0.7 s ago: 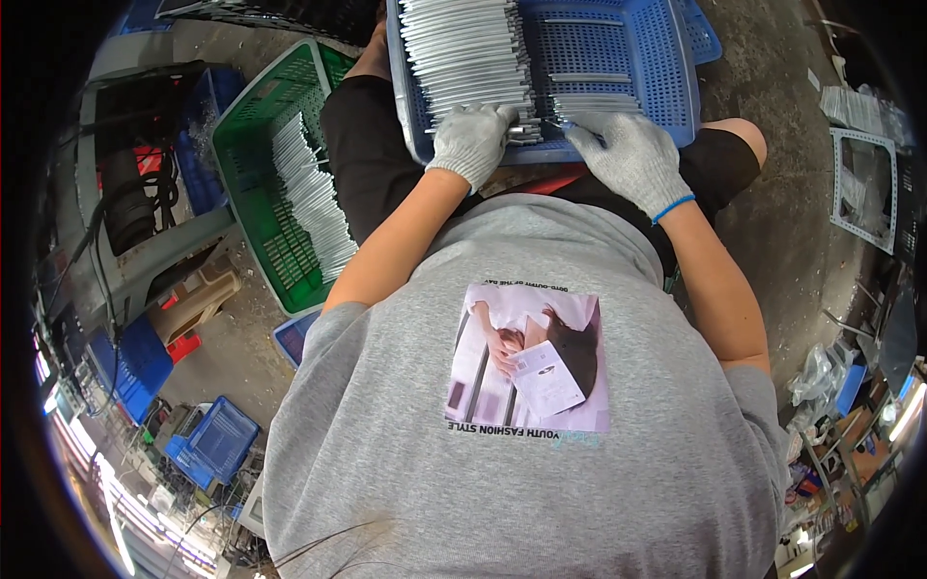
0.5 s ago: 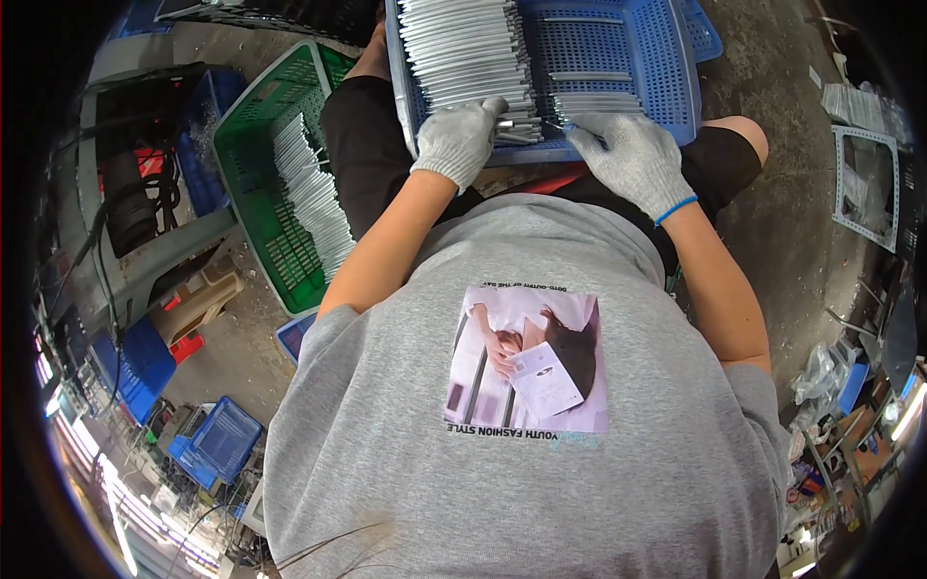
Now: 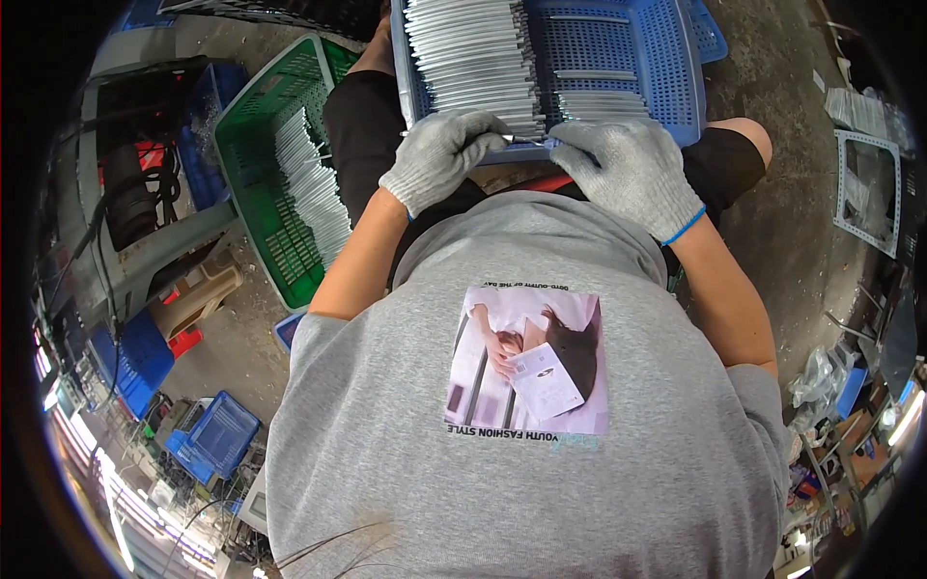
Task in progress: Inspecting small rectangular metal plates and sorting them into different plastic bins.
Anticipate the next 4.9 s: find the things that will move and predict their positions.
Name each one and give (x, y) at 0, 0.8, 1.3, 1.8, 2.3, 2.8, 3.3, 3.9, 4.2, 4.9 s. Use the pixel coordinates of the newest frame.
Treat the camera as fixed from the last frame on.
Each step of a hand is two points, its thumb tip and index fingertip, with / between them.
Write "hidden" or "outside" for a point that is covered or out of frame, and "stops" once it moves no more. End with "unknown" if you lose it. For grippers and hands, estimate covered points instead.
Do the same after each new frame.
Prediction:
small blue-handled deburring tool: (550, 143) (543, 140) (537, 150) (587, 123) (654, 75) (665, 55) (672, 55) (660, 55) (658, 56) (655, 61)
silver metal tube: (461, 133) (458, 139) (458, 138) (472, 114) (506, 107) hidden hidden hidden hidden hidden
left hand: (499, 142)/(496, 136) (510, 152)/(509, 140) (508, 153)/(509, 139) (515, 122)/(516, 107) (543, 121)/(544, 99) (620, 128)/(603, 114) (589, 198)/(570, 192) (610, 290)/(619, 276) (620, 274)/(633, 258) (626, 235)/(644, 217)
right hand: (569, 154)/(568, 143) (561, 153)/(566, 155) (558, 155)/(558, 151) (596, 130)/(602, 123) (664, 83)/(656, 81) (675, 65)/(660, 64) (678, 66)/(668, 64) (666, 63)/(652, 60) (665, 67)/(651, 62) (655, 74)/(648, 68)

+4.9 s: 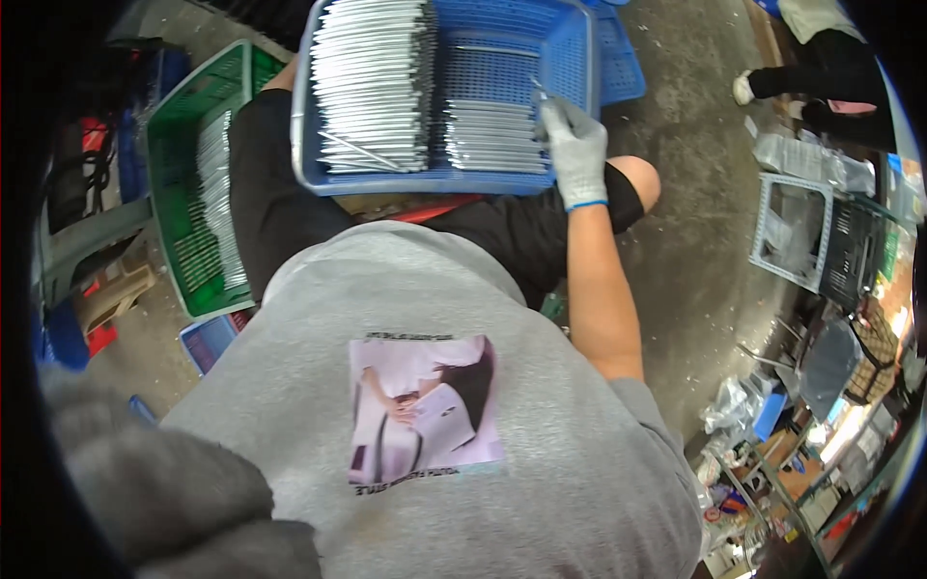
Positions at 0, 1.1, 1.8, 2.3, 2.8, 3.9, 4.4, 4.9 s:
small blue-handled deburring tool: (543, 94) (538, 93) (556, 86) (589, 23) hidden (574, 33) hidden hidden
bunch of silver metal tubes: hidden hidden (487, 110) (487, 110) (500, 125) (489, 50) (418, 27) (293, 59)
left hand: (421, 277)/(445, 258) (335, 169)/(354, 140) (377, 145)/(374, 133) (499, 85)/(503, 49) (496, 149)/(493, 114) (500, 49)/(506, 58) (467, 13)/(495, 14) (383, 66)/(403, 45)
right hand: (540, 107)/(536, 101) (540, 105)/(533, 98) (558, 93)/(549, 88) (590, 32)/(577, 31) unknown

